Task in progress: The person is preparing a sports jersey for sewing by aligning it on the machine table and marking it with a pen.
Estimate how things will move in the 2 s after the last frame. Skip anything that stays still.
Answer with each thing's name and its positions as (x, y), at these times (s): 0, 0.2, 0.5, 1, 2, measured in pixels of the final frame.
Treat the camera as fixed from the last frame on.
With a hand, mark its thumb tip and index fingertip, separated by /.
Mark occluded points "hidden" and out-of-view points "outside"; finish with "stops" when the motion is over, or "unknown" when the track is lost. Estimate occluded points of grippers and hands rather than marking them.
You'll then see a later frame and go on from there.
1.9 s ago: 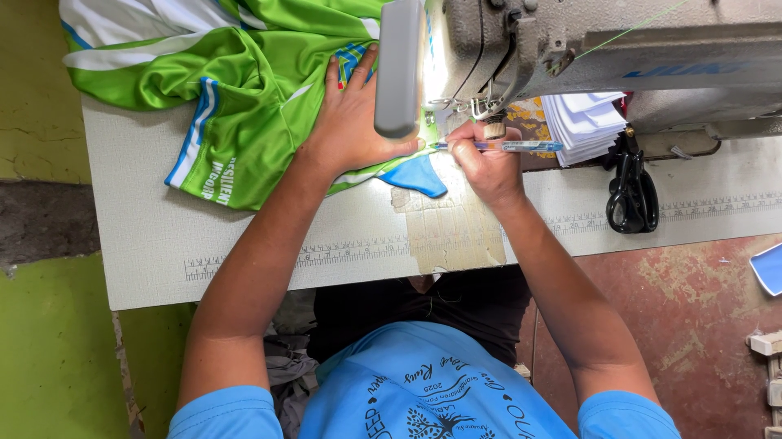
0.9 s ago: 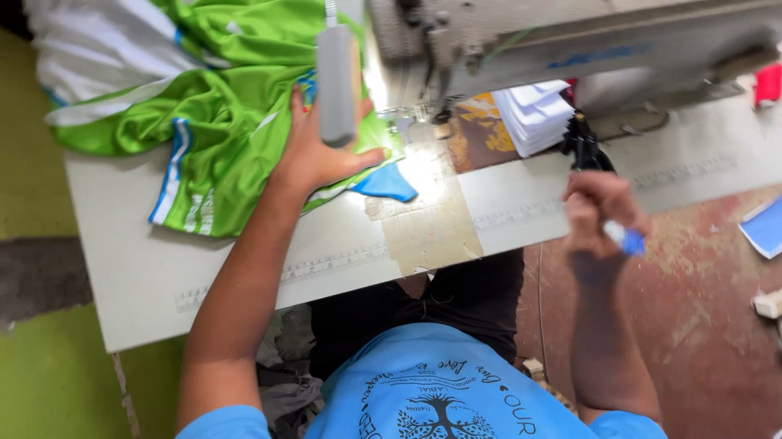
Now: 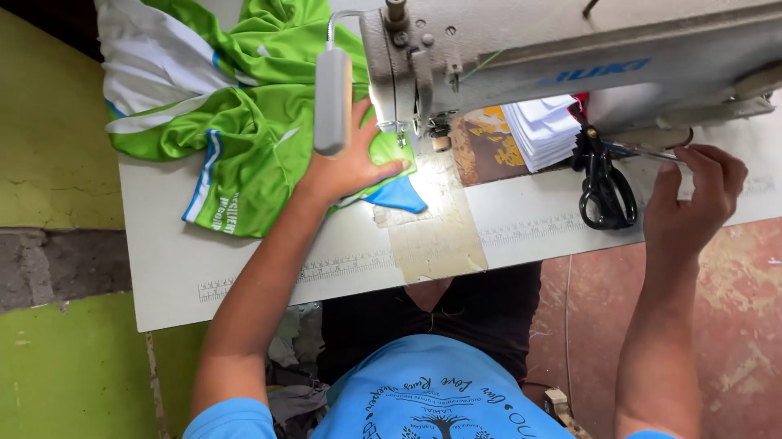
left hand: (408, 165)/(381, 116) (412, 180)/(388, 132) (405, 169)/(388, 128) (406, 184)/(390, 126) (406, 179)/(390, 121)
right hand: (675, 161)/(676, 149) (683, 158)/(687, 147) (725, 148)/(738, 137) (465, 169)/(444, 148) (457, 129)/(451, 141)

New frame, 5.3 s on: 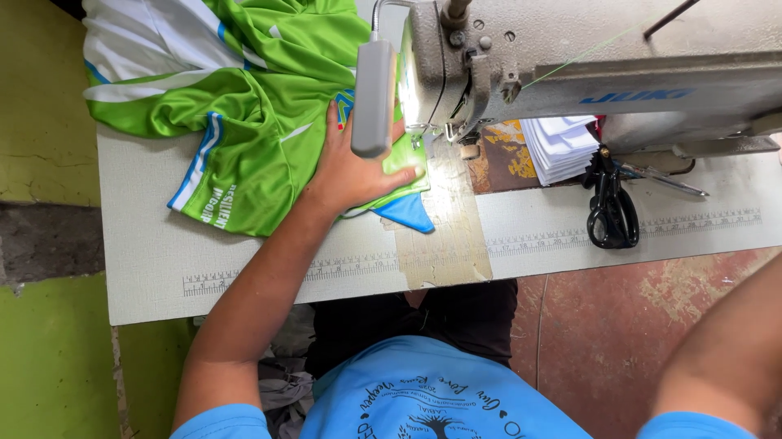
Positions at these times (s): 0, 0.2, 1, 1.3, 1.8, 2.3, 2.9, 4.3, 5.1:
left hand: (412, 172)/(404, 123) (416, 164)/(405, 123) (420, 162)/(406, 118) (419, 162)/(405, 118) (418, 161)/(405, 118) (418, 158)/(406, 118) (419, 156)/(406, 117) (419, 153)/(405, 118) (416, 159)/(405, 118)

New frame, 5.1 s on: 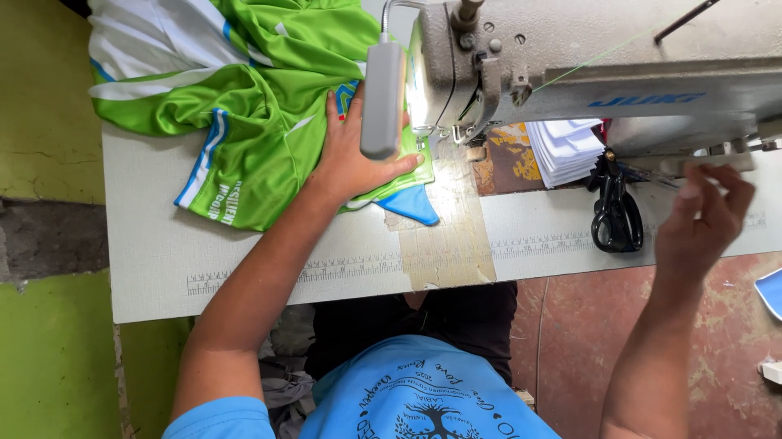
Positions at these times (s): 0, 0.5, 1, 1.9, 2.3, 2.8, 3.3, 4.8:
green, white and blue sports jersey: (254, 100) (260, 104) (272, 108) (284, 209) stops
left hand: (422, 164)/(411, 122) (425, 165)/(416, 113) (394, 114)/(397, 100) (390, 176)/(411, 149) (388, 180)/(416, 150) (393, 179)/(414, 152) stops

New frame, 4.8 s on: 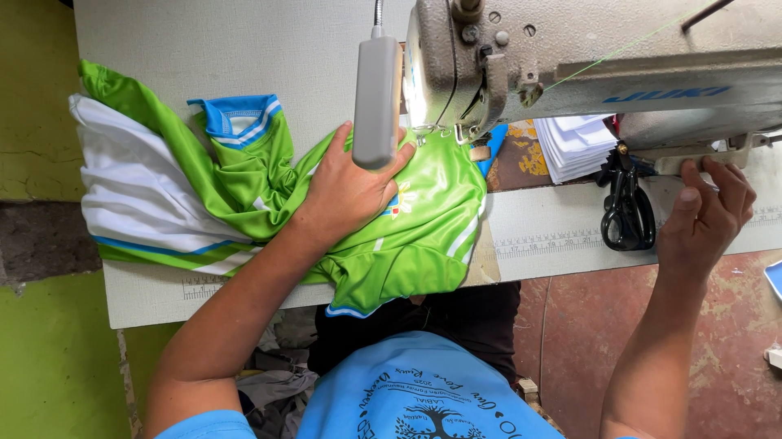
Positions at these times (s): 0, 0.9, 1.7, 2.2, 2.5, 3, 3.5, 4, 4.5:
green, white and blue sports jersey: (279, 205) (297, 206) (411, 243) (412, 242) stops
left hand: (387, 175)/(407, 146) (389, 201)/(389, 188) (426, 183)/(418, 161) (421, 182)/(425, 161) (420, 182)/(426, 162) (426, 178)/(430, 159) (423, 178)/(429, 159) (423, 176)/(429, 158) (419, 173)/(426, 153)
right hand: (690, 189)/(683, 166) (473, 205)/(456, 195) (442, 185)/(435, 152) (443, 185)/(436, 154) (450, 196)/(445, 163) (707, 198)/(728, 155) (698, 196)/(695, 167) stops

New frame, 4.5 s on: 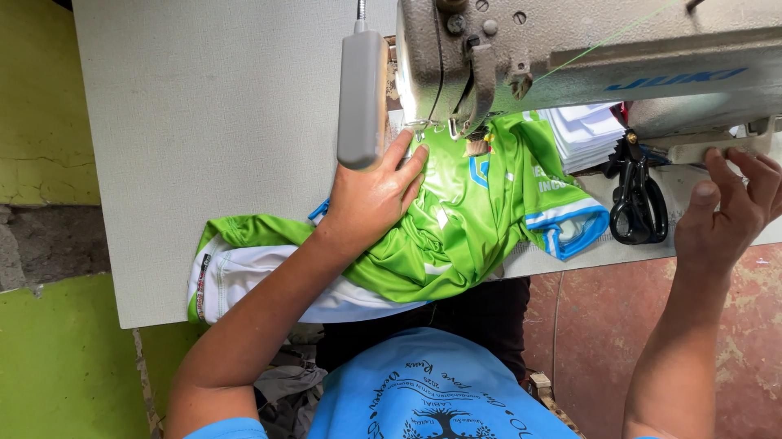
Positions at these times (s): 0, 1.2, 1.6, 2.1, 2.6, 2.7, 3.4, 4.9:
green, white and blue sports jersey: (415, 238) (416, 237) (417, 239) (415, 237) (415, 233) (415, 229) (478, 219) (488, 202)
left hand: (416, 169)/(422, 148) (411, 169)/(425, 149) (414, 168)/(427, 150) (414, 172)/(427, 150) (389, 140)/(383, 94) (396, 127)/(388, 94) (393, 168)/(409, 144) (389, 167)/(416, 138)
right hand: (706, 185)/(704, 155) (699, 184)/(707, 157) (700, 183)/(706, 156) (694, 178)/(698, 159) (700, 190)/(743, 162) (584, 217)/(608, 196) (458, 175)/(434, 150) (710, 185)/(699, 158)

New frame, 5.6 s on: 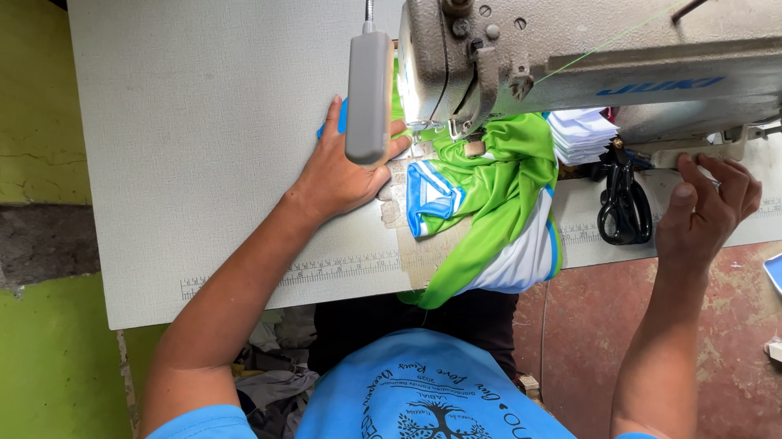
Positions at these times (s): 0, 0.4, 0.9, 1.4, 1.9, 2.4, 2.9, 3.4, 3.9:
green, white and blue sports jersey: (483, 201) (483, 201) (482, 199) (478, 200) (440, 151) (421, 141) (419, 144) stops
left hand: (383, 164)/(412, 139) (383, 164)/(411, 139) (383, 167)/(408, 142) (389, 130)/(393, 108) (400, 170)/(383, 176) (406, 174)/(406, 144) stops
right hand: (686, 184)/(677, 161) (680, 184)/(675, 161) (682, 188)/(691, 158) (492, 248)/(512, 211) (492, 127)/(496, 133) (451, 155)/(465, 140) (444, 157)/(457, 131) (665, 187)/(711, 139) (680, 188)/(672, 161)

